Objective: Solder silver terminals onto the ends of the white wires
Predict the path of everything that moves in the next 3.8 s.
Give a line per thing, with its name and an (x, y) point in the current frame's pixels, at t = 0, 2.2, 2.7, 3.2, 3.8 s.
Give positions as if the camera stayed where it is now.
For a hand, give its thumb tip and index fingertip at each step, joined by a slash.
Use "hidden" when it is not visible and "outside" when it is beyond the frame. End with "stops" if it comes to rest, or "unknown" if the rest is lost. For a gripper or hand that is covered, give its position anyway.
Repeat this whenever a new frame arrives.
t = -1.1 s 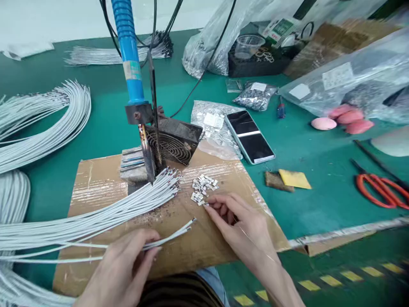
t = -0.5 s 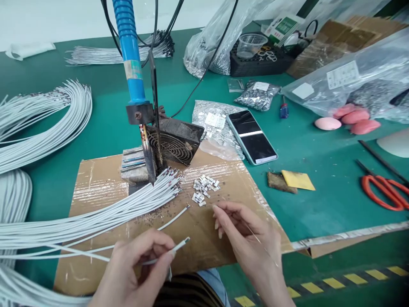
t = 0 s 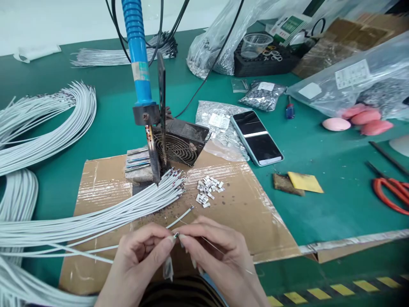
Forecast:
white wire: (102, 259) hidden (100, 271) (95, 275) (96, 273)
red-handled scissors: (390, 189) (390, 189) (332, 210) (203, 284) (202, 280)
thin solder wire: (227, 256) hidden hidden (225, 271) (226, 273)
small silver terminal: (179, 237) (206, 218) stops
right hand: (178, 235)/(171, 235) (344, 180)/(337, 188) (295, 209)/(303, 210) (186, 252)/(220, 278) (183, 255)/(212, 276)

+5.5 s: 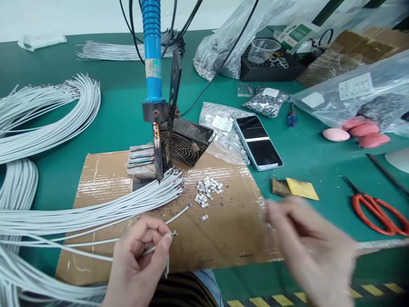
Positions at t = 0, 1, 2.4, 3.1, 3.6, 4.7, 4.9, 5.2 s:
white wire: (102, 258) (105, 254) (106, 251) (105, 250) (106, 250) stops
thin solder wire: hidden hidden (211, 260) (242, 254) (236, 255) (219, 249) stops
small silver terminal: (204, 217) (204, 217) (204, 217) (204, 217) (204, 217) (177, 231) stops
right hand: (244, 209)/(254, 235) (188, 215)/(196, 248) (180, 233)/(170, 238) (208, 218)/(208, 226) (198, 209)/(198, 208) (179, 232)/(177, 235) (179, 232)/(177, 234) (182, 234)/(180, 233)

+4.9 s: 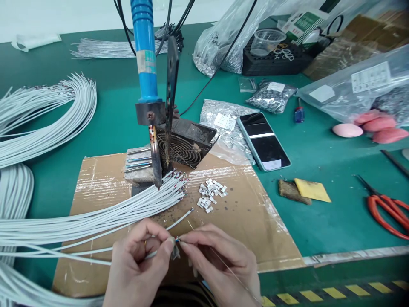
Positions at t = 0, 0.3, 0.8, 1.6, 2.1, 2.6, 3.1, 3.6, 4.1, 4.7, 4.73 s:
white wire: (101, 262) (101, 262) (101, 262) (101, 262) (104, 261) (105, 260) (107, 258) (108, 256) (107, 256) (109, 252) (108, 252)
thin solder wire: (225, 264) (222, 264) (224, 265) (222, 259) (217, 274) (241, 256) (231, 257) (228, 255) (226, 253) (209, 230) (208, 230)
small silver terminal: (179, 241) (180, 241) (179, 242) (183, 250) (180, 242) (200, 240) (187, 237) (184, 240) (183, 239) (184, 224) (184, 223)
left hand: (179, 240)/(169, 249) (181, 241)/(170, 250) (178, 239)/(170, 251) (177, 240)/(171, 253) (188, 236)/(171, 251) (184, 241)/(174, 249) (187, 240)/(177, 248) (185, 242)/(176, 250) (182, 242)/(176, 248) (179, 227)/(173, 233) (177, 225)/(172, 232)
right hand: (181, 243)/(178, 246) (184, 244)/(181, 245) (182, 245)/(180, 247) (180, 243)/(175, 246) (188, 247)/(177, 243) (201, 231)/(198, 235) (189, 233)/(182, 230) (186, 235)/(179, 227) (185, 235)/(180, 228) (215, 219)/(197, 211) (214, 219)/(200, 210)

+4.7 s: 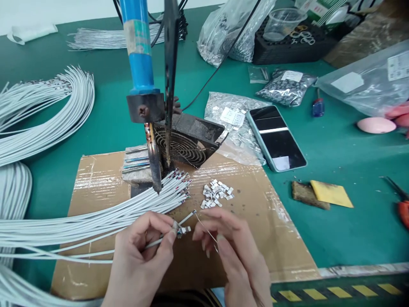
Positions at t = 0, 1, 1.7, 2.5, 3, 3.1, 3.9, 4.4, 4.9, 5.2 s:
white wire: (102, 262) (89, 253) (85, 251) (81, 250) (80, 251) stops
thin solder wire: (212, 239) (198, 224) (198, 220) (195, 220) (195, 220) (194, 220) (196, 221) (196, 223) stops
small silver terminal: (185, 230) (168, 200) (163, 196) stops
left hand: (178, 232)/(172, 239) (157, 201)/(156, 210) (154, 195)/(152, 205) (151, 195)/(151, 204) (151, 196)/(150, 205) (151, 195)/(150, 204) (157, 198)/(152, 203) stops
right hand: (219, 226)/(203, 216) (185, 207)/(188, 225) (183, 198)/(188, 219) (180, 200)/(185, 221) (180, 200)/(185, 219) (180, 201)/(185, 220) stops

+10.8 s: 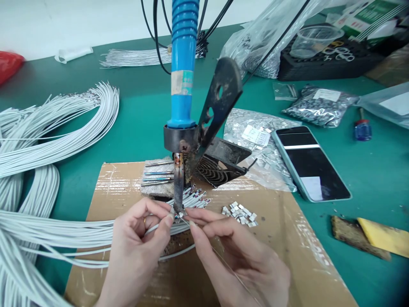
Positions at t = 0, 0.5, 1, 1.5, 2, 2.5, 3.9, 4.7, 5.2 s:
white wire: (99, 266) (98, 266) (98, 267) (98, 266) (99, 265) (100, 267) (100, 280) outside (96, 283)
thin solder wire: (222, 260) (222, 260) (222, 263) (222, 263) (222, 263) (222, 264) (224, 265) (260, 269) outside
small silver terminal: (181, 216) (181, 216) (181, 217) (181, 217) (181, 216) (182, 216) (185, 234) (195, 258) (207, 256)
left hand: (174, 211)/(169, 222) (170, 215)/(170, 225) (170, 215)/(170, 225) (170, 217)/(171, 226) (175, 222)/(172, 228) (175, 223)/(173, 228) (175, 235)/(174, 244) (193, 271)/(178, 278) (157, 258)/(161, 254)
right hand: (193, 225)/(198, 242) (194, 226)/(198, 243) (192, 226)/(195, 242) (192, 226)/(194, 241) (191, 226)/(193, 240) (192, 226)/(193, 240) (196, 226)/(193, 242) (262, 247)/(219, 232) (261, 242)/(249, 242)

